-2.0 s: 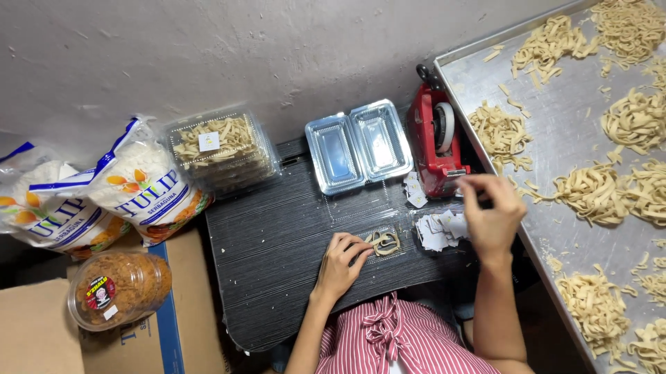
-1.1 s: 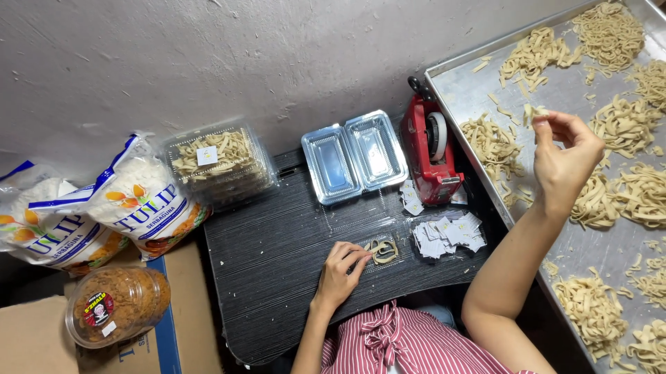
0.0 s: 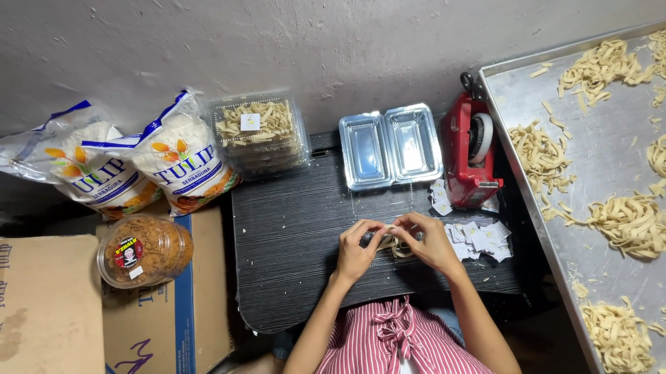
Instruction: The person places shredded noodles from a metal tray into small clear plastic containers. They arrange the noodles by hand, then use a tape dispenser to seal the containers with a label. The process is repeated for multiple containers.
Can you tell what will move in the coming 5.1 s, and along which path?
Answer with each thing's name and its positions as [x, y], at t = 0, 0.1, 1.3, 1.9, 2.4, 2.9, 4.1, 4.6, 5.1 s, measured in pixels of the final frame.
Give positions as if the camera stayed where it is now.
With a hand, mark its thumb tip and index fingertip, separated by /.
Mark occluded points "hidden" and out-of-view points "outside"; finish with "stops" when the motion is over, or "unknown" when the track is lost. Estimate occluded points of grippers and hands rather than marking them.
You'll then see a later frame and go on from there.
left hand: [385, 228]/[385, 228] [382, 227]/[383, 226] [368, 230]/[371, 228] [390, 241]/[382, 234] [380, 239]/[383, 237] [382, 238]/[381, 237] [382, 235]/[382, 237] [391, 242]/[390, 240] [390, 243]/[389, 241]
right hand: [390, 231]/[391, 226] [389, 232]/[391, 226] [393, 238]/[392, 235] [392, 236]/[392, 236] [397, 236]/[399, 233] [396, 240]/[398, 235] stops

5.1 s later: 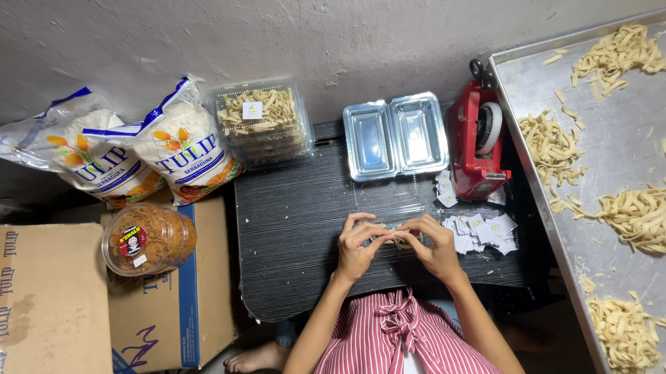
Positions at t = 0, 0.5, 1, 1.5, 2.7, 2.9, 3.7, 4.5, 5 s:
pale yellow noodle strand: hidden hidden hidden hidden hidden hidden [596, 131] [405, 221] [401, 218]
left hand: [392, 235]/[391, 233] [393, 236]/[391, 232] [398, 236]/[398, 234] [388, 230]/[387, 228] [392, 239]/[387, 233] [392, 237]/[387, 231] [391, 234]/[387, 230] [399, 225]/[400, 224] [395, 219]/[392, 218]
right hand: [397, 232]/[398, 230] [399, 229]/[399, 226] [400, 230]/[399, 232] [401, 228]/[399, 226] [539, 150]/[569, 129] [538, 146]/[556, 139] [609, 132]/[613, 124] [413, 223]/[407, 219] [412, 222]/[405, 215]

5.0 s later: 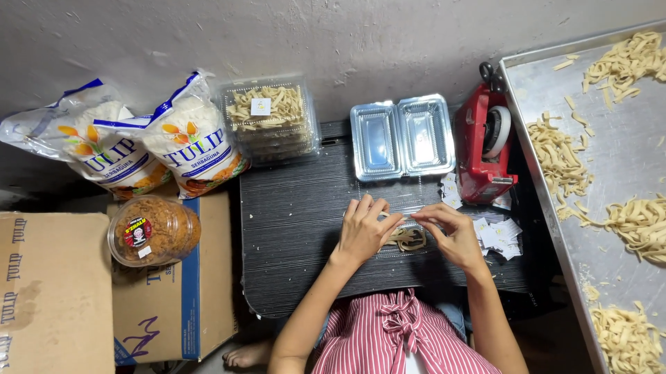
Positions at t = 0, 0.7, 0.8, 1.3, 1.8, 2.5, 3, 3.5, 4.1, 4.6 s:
pale yellow noodle strand: [406, 217] [399, 224] [399, 224] [401, 222] [402, 224] [405, 218] [374, 144] [371, 110] [403, 216] [397, 224]
left hand: [400, 218]/[397, 217] [389, 216]/[389, 214] [389, 217]/[388, 216] [391, 227]/[392, 226] [400, 222]/[405, 210] [404, 224]/[406, 214] [371, 151]/[375, 144] [366, 122]/[369, 111] [403, 221]/[403, 212] [396, 226]/[399, 208]
right hand: [417, 222]/[411, 215] [401, 226]/[400, 220] [401, 226]/[402, 219] [411, 222]/[421, 214] [403, 227]/[415, 219] [405, 226]/[409, 211] [393, 227]/[385, 198] [369, 246]/[351, 234] [407, 218]/[408, 211] [400, 226]/[399, 219]

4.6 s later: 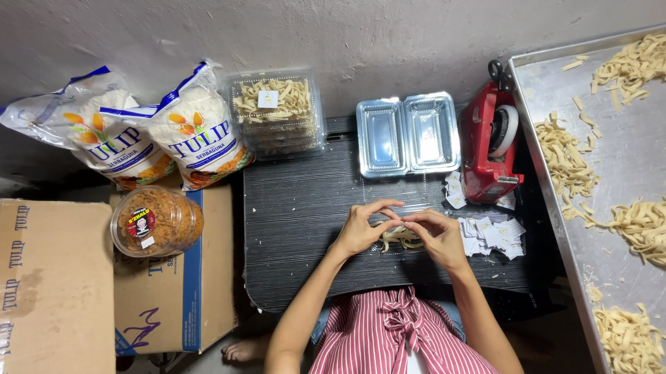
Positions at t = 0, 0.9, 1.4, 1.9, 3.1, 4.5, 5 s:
pale yellow noodle strand: [402, 221] [391, 229] [402, 228] [400, 227] [406, 223] [402, 223] [398, 226]
left hand: [401, 222]/[405, 204] [389, 230]/[384, 228] [393, 226]/[394, 223] [395, 221]/[397, 222] [396, 222]/[398, 223] [397, 228]/[396, 220] [393, 223]/[397, 221]
right hand: [404, 223]/[404, 216] [395, 235]/[395, 234] [407, 227]/[407, 229] [401, 231]/[403, 220] [414, 221]/[413, 222] [410, 221]/[408, 223] [402, 229]/[401, 226]

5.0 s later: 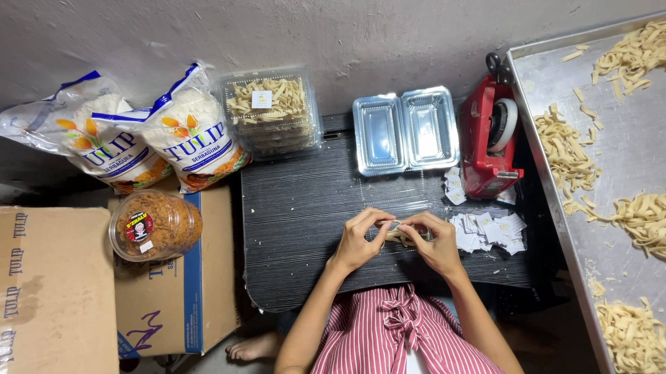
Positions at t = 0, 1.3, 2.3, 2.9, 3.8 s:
left hand: [390, 221]/[394, 220] [392, 226]/[396, 224] [388, 228]/[392, 224] [388, 230]/[391, 222] [384, 235]/[387, 228]
right hand: [400, 227]/[398, 223] [402, 226]/[403, 226] [393, 238]/[395, 209] [398, 230]/[397, 227] [410, 232]/[405, 213]

